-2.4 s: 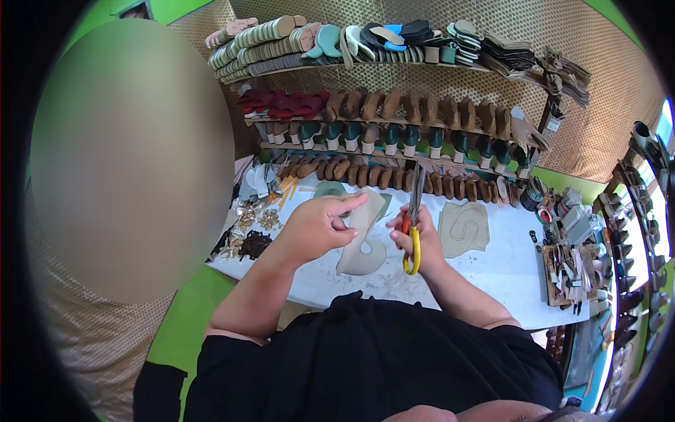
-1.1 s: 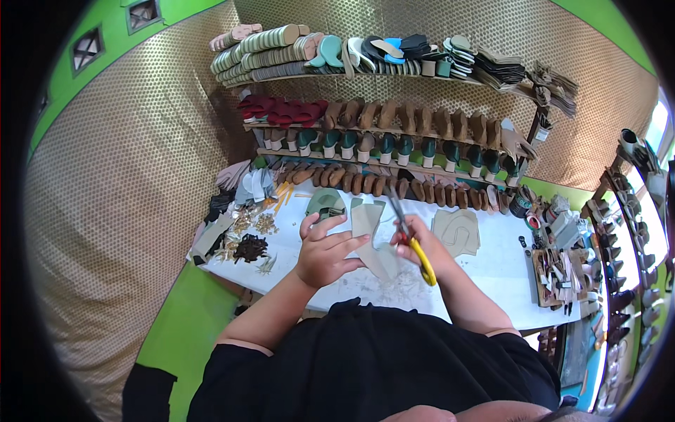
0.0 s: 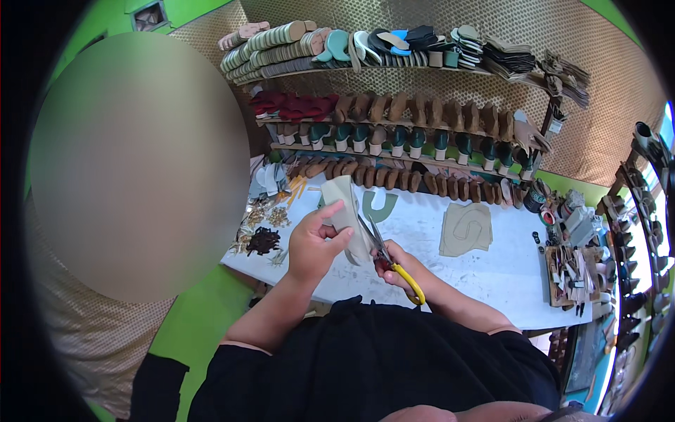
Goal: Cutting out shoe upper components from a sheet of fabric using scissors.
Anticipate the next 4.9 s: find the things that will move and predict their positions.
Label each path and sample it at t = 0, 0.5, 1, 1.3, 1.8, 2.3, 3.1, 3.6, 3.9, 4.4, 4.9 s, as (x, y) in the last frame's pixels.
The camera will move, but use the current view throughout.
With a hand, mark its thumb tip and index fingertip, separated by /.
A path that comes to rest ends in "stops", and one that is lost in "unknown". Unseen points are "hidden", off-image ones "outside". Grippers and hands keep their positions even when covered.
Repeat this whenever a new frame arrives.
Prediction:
scissors with yellow and red handles: (386, 257) (383, 259) (377, 256) (377, 258) (377, 257) (376, 259) (379, 255) (380, 255) (413, 253) (388, 292) (376, 291)
U-shaped green and beige fabric piece: (346, 219) (346, 221) (343, 221) (343, 223) (349, 232) (348, 229) (349, 226) (350, 227) (386, 227) (384, 285) (370, 285)
left hand: (350, 235)/(341, 204) (350, 237)/(339, 202) (343, 232)/(323, 198) (346, 230)/(313, 195) (354, 237)/(330, 206) (354, 239)/(333, 212) (357, 234)/(357, 229) (357, 235)/(358, 230) (388, 241)/(373, 221) (380, 287)/(367, 279) (354, 270)/(349, 261)
right hand: (382, 277)/(373, 255) (374, 278)/(373, 255) (373, 272)/(370, 263) (369, 274)/(372, 261) (367, 278)/(378, 253) (366, 279)/(379, 253) (367, 273)/(381, 251) (369, 269)/(382, 252) (399, 265)/(412, 252) (381, 294)/(395, 297) (368, 292)/(379, 299)

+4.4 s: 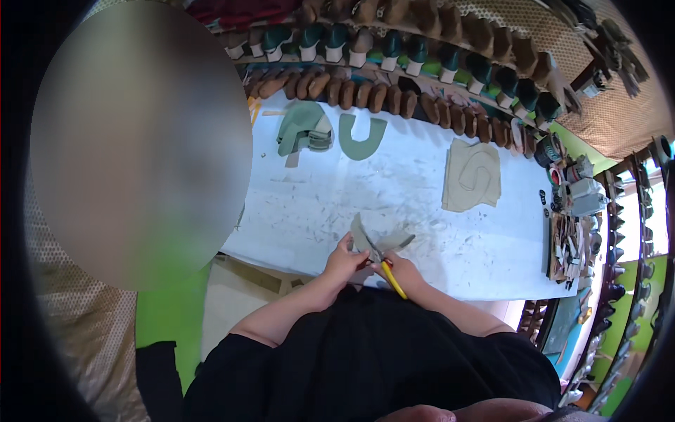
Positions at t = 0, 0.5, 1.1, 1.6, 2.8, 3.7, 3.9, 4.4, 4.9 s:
scissors with yellow and red handles: (381, 260) (363, 255) (358, 259) (357, 258) (359, 257) (356, 256) (356, 254) stops
U-shaped green and beige fabric piece: (371, 245) (354, 244) (354, 249) (356, 250) hidden (355, 247) (354, 245) stops
left hand: (368, 251)/(348, 235) (332, 227)/(324, 212) (333, 240)/(332, 226) (342, 247)/(330, 223) unknown
right hand: (373, 266)/(388, 264) (354, 259)/(367, 262) (349, 261)/(361, 269) (349, 264)/(365, 266) (350, 264)/(367, 267) (347, 267)/(368, 260) (347, 265)/(371, 256) stops

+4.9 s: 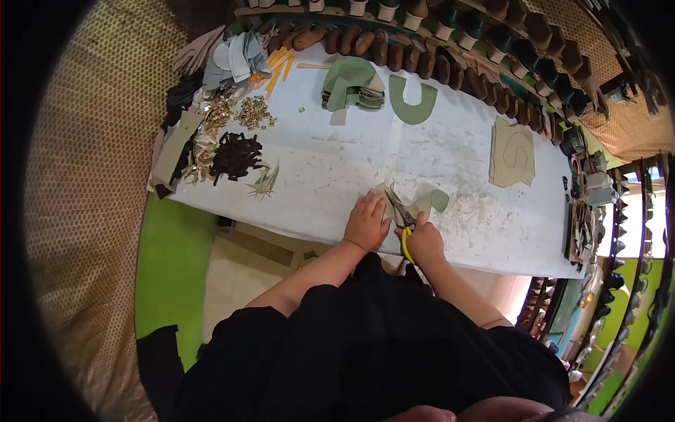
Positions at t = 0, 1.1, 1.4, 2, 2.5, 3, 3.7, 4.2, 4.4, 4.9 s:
scissors with yellow and red handles: (406, 220) (421, 219) (423, 232) (412, 223) (409, 220) (411, 222) (409, 223) (408, 223) (407, 222) (410, 227)
left hand: (389, 222)/(381, 194) (385, 220)/(387, 200) (388, 220)/(391, 203) stops
right hand: (398, 232)/(421, 222) (413, 227)/(432, 219) (416, 240)/(430, 237) (410, 220)/(413, 236) (407, 222)/(414, 233) (409, 225)/(417, 237) (404, 228)/(414, 237) (402, 226)/(413, 236) (401, 226)/(413, 236) (404, 232)/(417, 240)

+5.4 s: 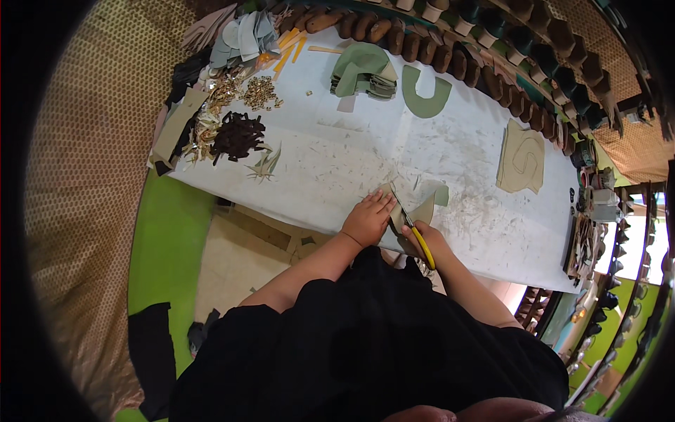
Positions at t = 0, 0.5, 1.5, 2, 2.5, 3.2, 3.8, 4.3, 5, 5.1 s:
left hand: (387, 217)/(395, 199) (388, 225)/(398, 210) (386, 226)/(396, 213) (386, 226)/(397, 212) (386, 227)/(398, 214) (386, 229)/(398, 216) (387, 233)/(390, 214) (382, 238)/(386, 218) stops

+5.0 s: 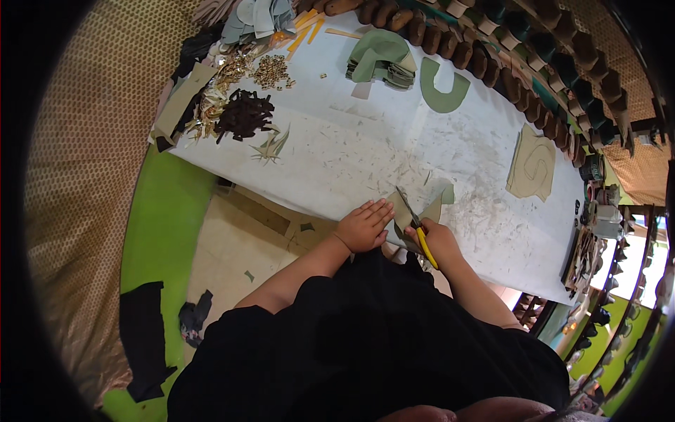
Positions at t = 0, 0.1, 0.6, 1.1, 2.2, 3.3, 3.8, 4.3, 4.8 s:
scissors with yellow and red handles: (417, 223) (417, 223) (490, 199) (495, 213) (497, 216) (499, 224) stops
U-shaped green and beige fabric piece: (407, 222) (406, 222) (421, 223) (421, 223) (421, 223) (418, 206) (504, 216) (536, 194) (486, 87)
left hand: (384, 231)/(393, 212) (385, 231)/(393, 212) (382, 225)/(392, 210) (368, 193)/(365, 173) (413, 172)/(410, 171) (354, 170)/(358, 139) (466, 206)/(457, 195) (430, 172)/(422, 167) (353, 151)/(337, 122)
right hand: (407, 228)/(423, 234) (409, 227)/(424, 232) (479, 203)/(495, 195) (491, 221)/(499, 212) (490, 241)/(502, 215) (437, 202)/(437, 193) (504, 221)/(503, 207) (539, 188)/(532, 180) (495, 90)/(489, 84)

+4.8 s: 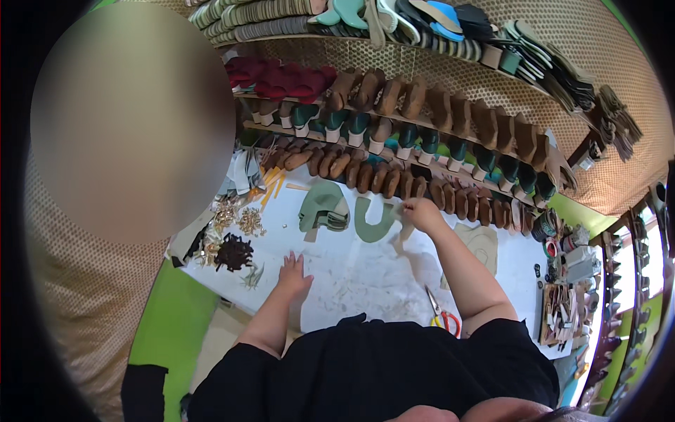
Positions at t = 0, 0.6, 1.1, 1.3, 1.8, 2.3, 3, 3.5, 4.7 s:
U-shaped green and beige fabric piece: (392, 216) (373, 227) stops
U-shaped green and beige fabric piece: (323, 196) (323, 196) (323, 196) (323, 196) (323, 196) (328, 191) (353, 230) (369, 285) (369, 296)
left hand: (313, 279)/(301, 257) (313, 278)/(304, 255) (313, 279)/(305, 255) (313, 278)/(305, 254) (313, 260)/(307, 239) (329, 201)/(328, 195) (349, 219)/(352, 202) (370, 273)/(377, 257) (348, 302)/(347, 293)
right hand: (404, 214)/(401, 210) (374, 242)/(369, 231) (362, 253)/(365, 231) (361, 254)/(364, 232) (407, 279)/(409, 258) (442, 317)/(452, 301) (393, 275)/(397, 260) (404, 308)/(395, 300) (403, 315)/(401, 302)

